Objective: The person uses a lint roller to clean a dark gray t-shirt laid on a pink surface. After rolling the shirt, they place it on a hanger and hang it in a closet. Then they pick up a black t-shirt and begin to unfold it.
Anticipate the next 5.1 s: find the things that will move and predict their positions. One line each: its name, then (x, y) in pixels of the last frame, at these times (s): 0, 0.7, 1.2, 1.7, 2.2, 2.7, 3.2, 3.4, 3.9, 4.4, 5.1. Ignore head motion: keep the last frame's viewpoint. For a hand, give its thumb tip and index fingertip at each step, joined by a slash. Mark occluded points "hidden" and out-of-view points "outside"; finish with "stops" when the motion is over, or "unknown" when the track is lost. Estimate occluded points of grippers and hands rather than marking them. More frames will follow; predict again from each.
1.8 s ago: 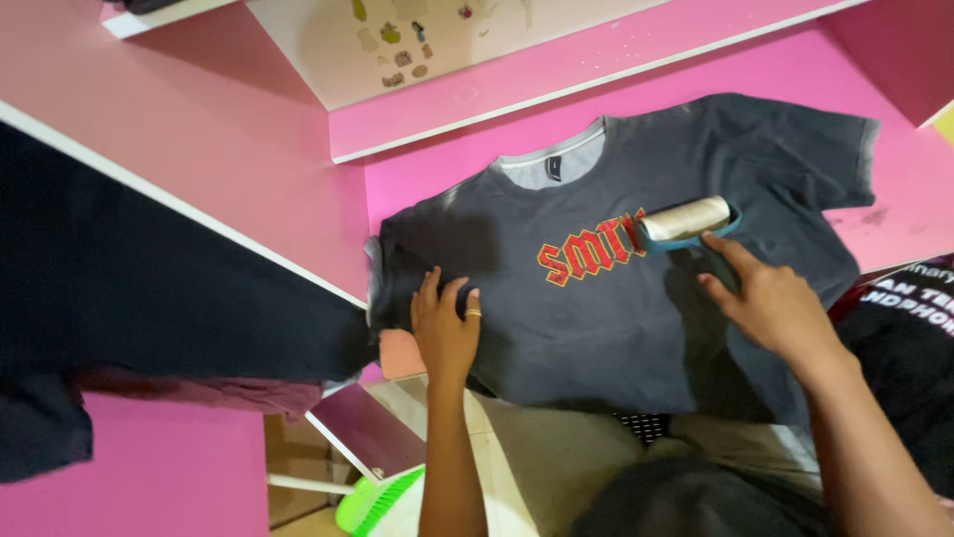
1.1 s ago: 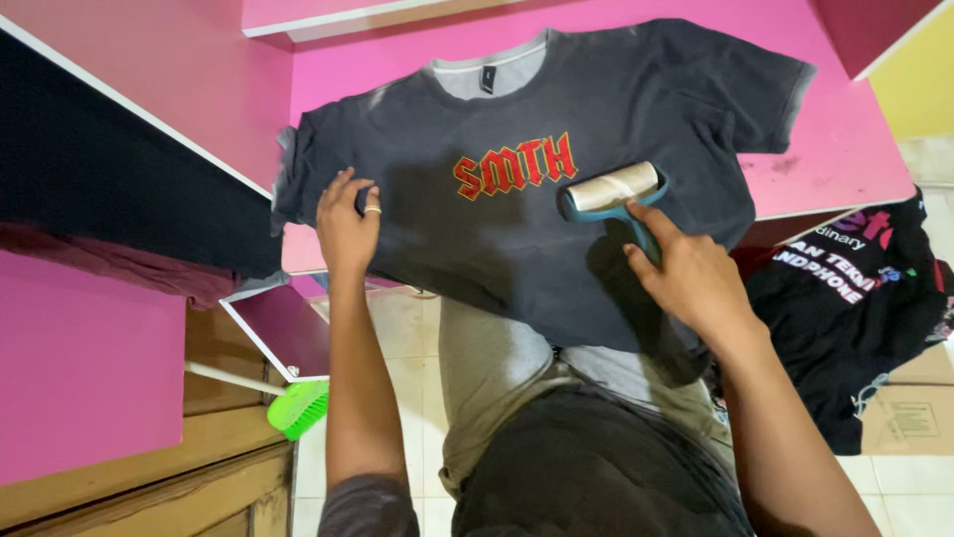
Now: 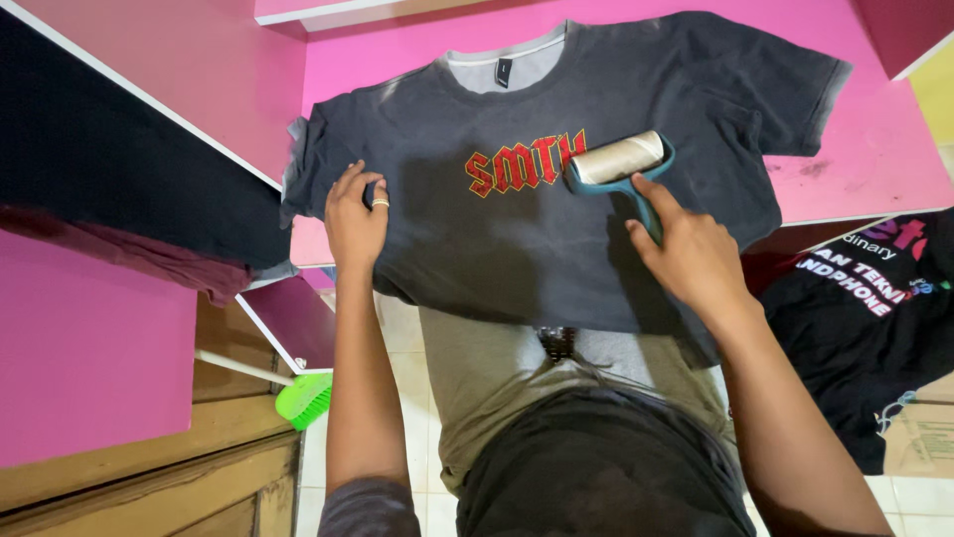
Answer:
teal-handled lint roller: (623, 176) (622, 106) (666, 203) (628, 106) (673, 223) (617, 112) (591, 55) (585, 29) (636, 108) (533, 92) (527, 123)
dark gray t-shirt with red SMTH logo: (543, 191) (545, 188) (544, 185) (544, 190) (544, 190) (543, 190) (540, 175) (538, 150) (542, 135) stops
left hand: (381, 186)/(377, 181) (382, 186)/(380, 178) (380, 186)/(378, 180) (380, 189)/(377, 184) (381, 189)/(379, 183) (409, 198)/(386, 162) (417, 181)/(387, 136) (415, 154)/(384, 110) (400, 192)/(380, 152) (389, 203)/(376, 173) (387, 201)/(370, 170)
right hand: (628, 226)/(642, 178) (628, 146)/(636, 102) (674, 252)/(683, 202) (628, 149)/(642, 100) (687, 274)/(692, 220) (631, 163)/(634, 110) (633, 97)/(619, 51) (626, 65)/(616, 22) (681, 159)/(668, 103) (559, 133)/(551, 84) (566, 152)/(545, 110)

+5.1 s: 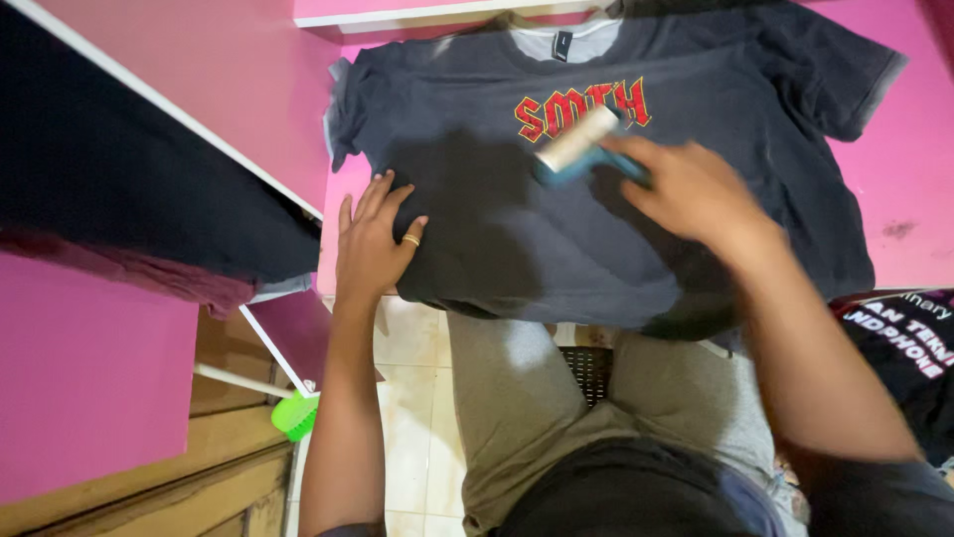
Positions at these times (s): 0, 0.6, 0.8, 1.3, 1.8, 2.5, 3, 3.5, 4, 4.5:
teal-handled lint roller: (587, 154) (657, 249) (540, 159) (647, 279) (492, 172) (467, 175) (431, 177) (689, 268) (626, 102) (611, 166)
dark gray t-shirt with red SMTH logo: (593, 167) (593, 161) (595, 164) (590, 166) (590, 166) (584, 170) (585, 166) (583, 160) (603, 175) (610, 150)
left hand: (423, 222)/(407, 187) (422, 224)/(404, 190) (421, 220)/(407, 191) (413, 221)/(400, 192) (388, 219)/(390, 189) (367, 230)/(372, 182) (363, 232)/(361, 185) (395, 223)/(389, 201) (396, 226)/(389, 208) (409, 242)/(384, 213)
right hand: (628, 189)/(609, 142) (704, 296)/(681, 240) (579, 192)/(558, 150) (698, 324)/(669, 266) (532, 208)/(510, 161) (506, 210)/(483, 166) (477, 211)/(446, 167) (747, 328)/(714, 260) (623, 167)/(630, 104) (744, 213)/(768, 156)

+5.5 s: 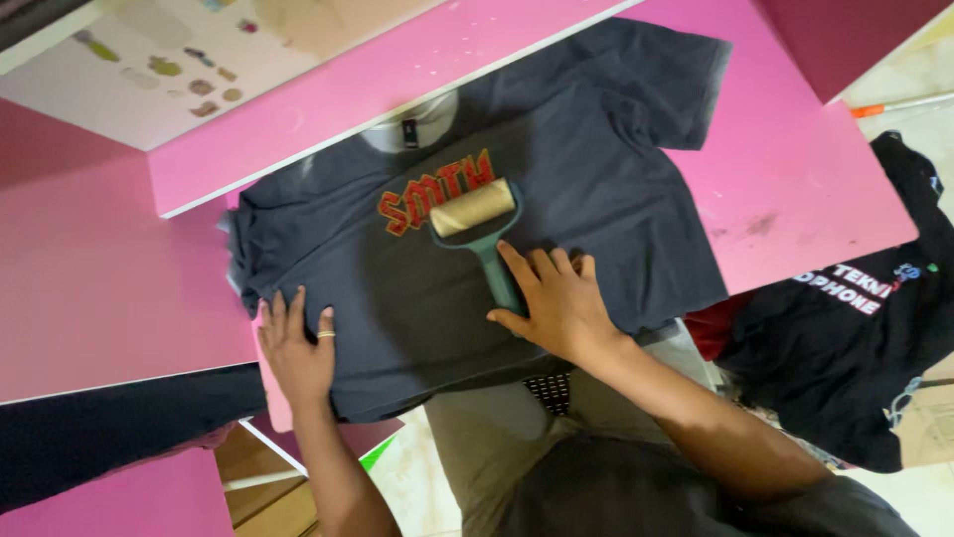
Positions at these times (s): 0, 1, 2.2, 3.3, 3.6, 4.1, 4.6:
teal-handled lint roller: (481, 233) (575, 318) (719, 435) (499, 211) (596, 333) (654, 342) (541, 203)
dark gray t-shirt with red SMTH logo: (471, 236) (469, 231) (499, 287) (487, 233) (483, 227) (487, 228) (481, 234)
left hand: (328, 311)/(299, 287) (335, 292)/(304, 267) (473, 459)/(471, 433) (336, 304)/(322, 284) (331, 301)/(316, 281) stops
right hand: (499, 315)/(510, 247) (610, 362)/(610, 308) (759, 475)/(764, 411) (525, 257)/(517, 211) (628, 381)/(614, 326) (670, 393)/(675, 331) (560, 251)/(560, 196)

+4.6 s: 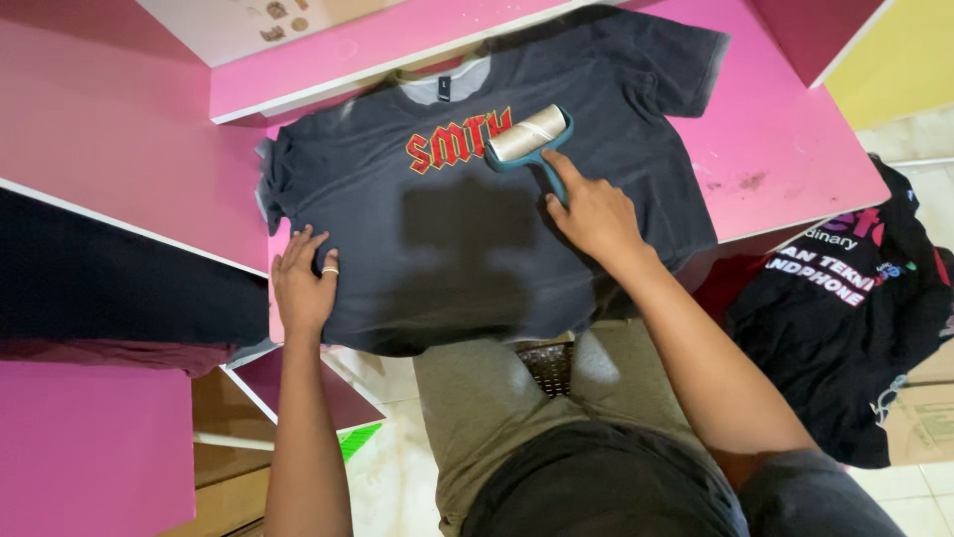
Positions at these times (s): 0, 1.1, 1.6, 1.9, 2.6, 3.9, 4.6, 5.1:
teal-handled lint roller: (534, 151) (492, 175) (611, 271) (575, 194) (609, 240) (563, 199) (576, 187) (574, 131)
right hand: (549, 199)/(550, 148) (516, 225)/(511, 172) (645, 327)/(637, 267) (592, 245)/(589, 191) (636, 293)/(631, 235) (583, 255)/(588, 195) (601, 238)/(610, 180) (596, 178)/(609, 129)

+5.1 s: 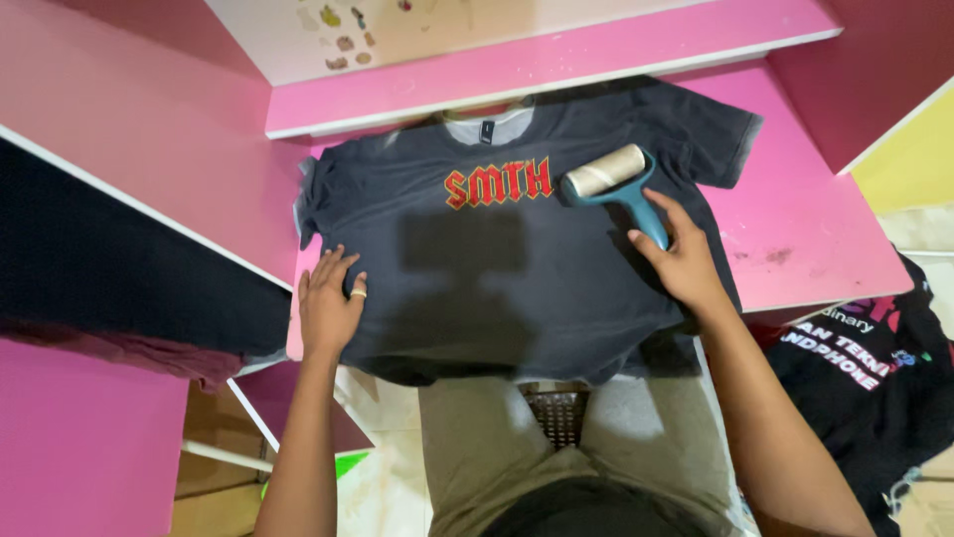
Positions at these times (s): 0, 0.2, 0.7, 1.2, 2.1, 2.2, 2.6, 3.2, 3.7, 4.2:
teal-handled lint roller: (617, 189) (629, 186) (622, 188) (622, 191) (641, 211) (654, 215) (598, 187) (609, 239) (589, 189) (597, 231)
dark gray t-shirt with red SMTH logo: (513, 231) (511, 233) (507, 236) (508, 238) (513, 241) (517, 240) (521, 245) (531, 253) (532, 266) (533, 268)
left hand: (362, 276)/(354, 257) (362, 278)/(354, 259) (359, 276)/(352, 257) (360, 276)/(354, 257) (362, 299)/(355, 275) (361, 305)/(349, 284) (430, 242)/(408, 213) (436, 245)/(417, 215) (438, 236)/(416, 205) (437, 235)/(417, 208)
right hand: (634, 236)/(651, 192) (637, 239)/(655, 196) (630, 237)/(649, 195) (631, 240)/(649, 199) (655, 264)/(671, 222) (664, 273)/(680, 231) (615, 237)/(620, 208) (633, 290)/(640, 249) (593, 232)/(604, 195) (598, 285)/(612, 236)

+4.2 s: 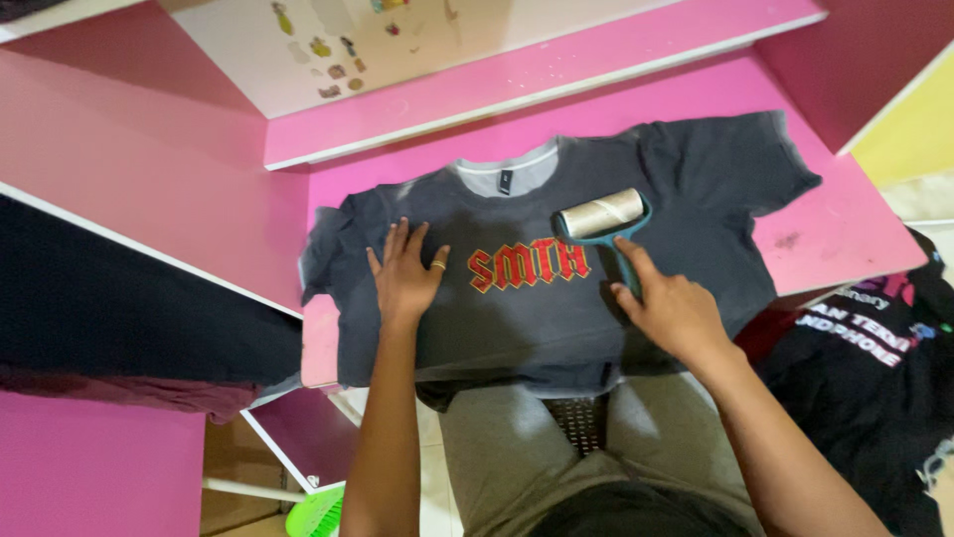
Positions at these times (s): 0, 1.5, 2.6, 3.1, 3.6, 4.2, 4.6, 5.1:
teal-handled lint roller: (607, 230) (593, 211) (595, 194) (501, 250) (430, 190) (424, 187) (516, 280) (540, 203)
left hand: (446, 250)/(423, 225) (440, 251)/(412, 220) (366, 241)/(341, 226) (378, 242)/(364, 218) (372, 236)/(362, 215) (369, 241)/(361, 220) (364, 245)/(359, 226) (355, 254)/(350, 236)
right hand: (614, 284)/(623, 233) (605, 269)/(611, 217) (610, 251)/(615, 203) (536, 297)/(525, 249) (449, 239)/(442, 190) (427, 233)/(428, 188) (552, 326)/(534, 277) (540, 257)/(549, 206)

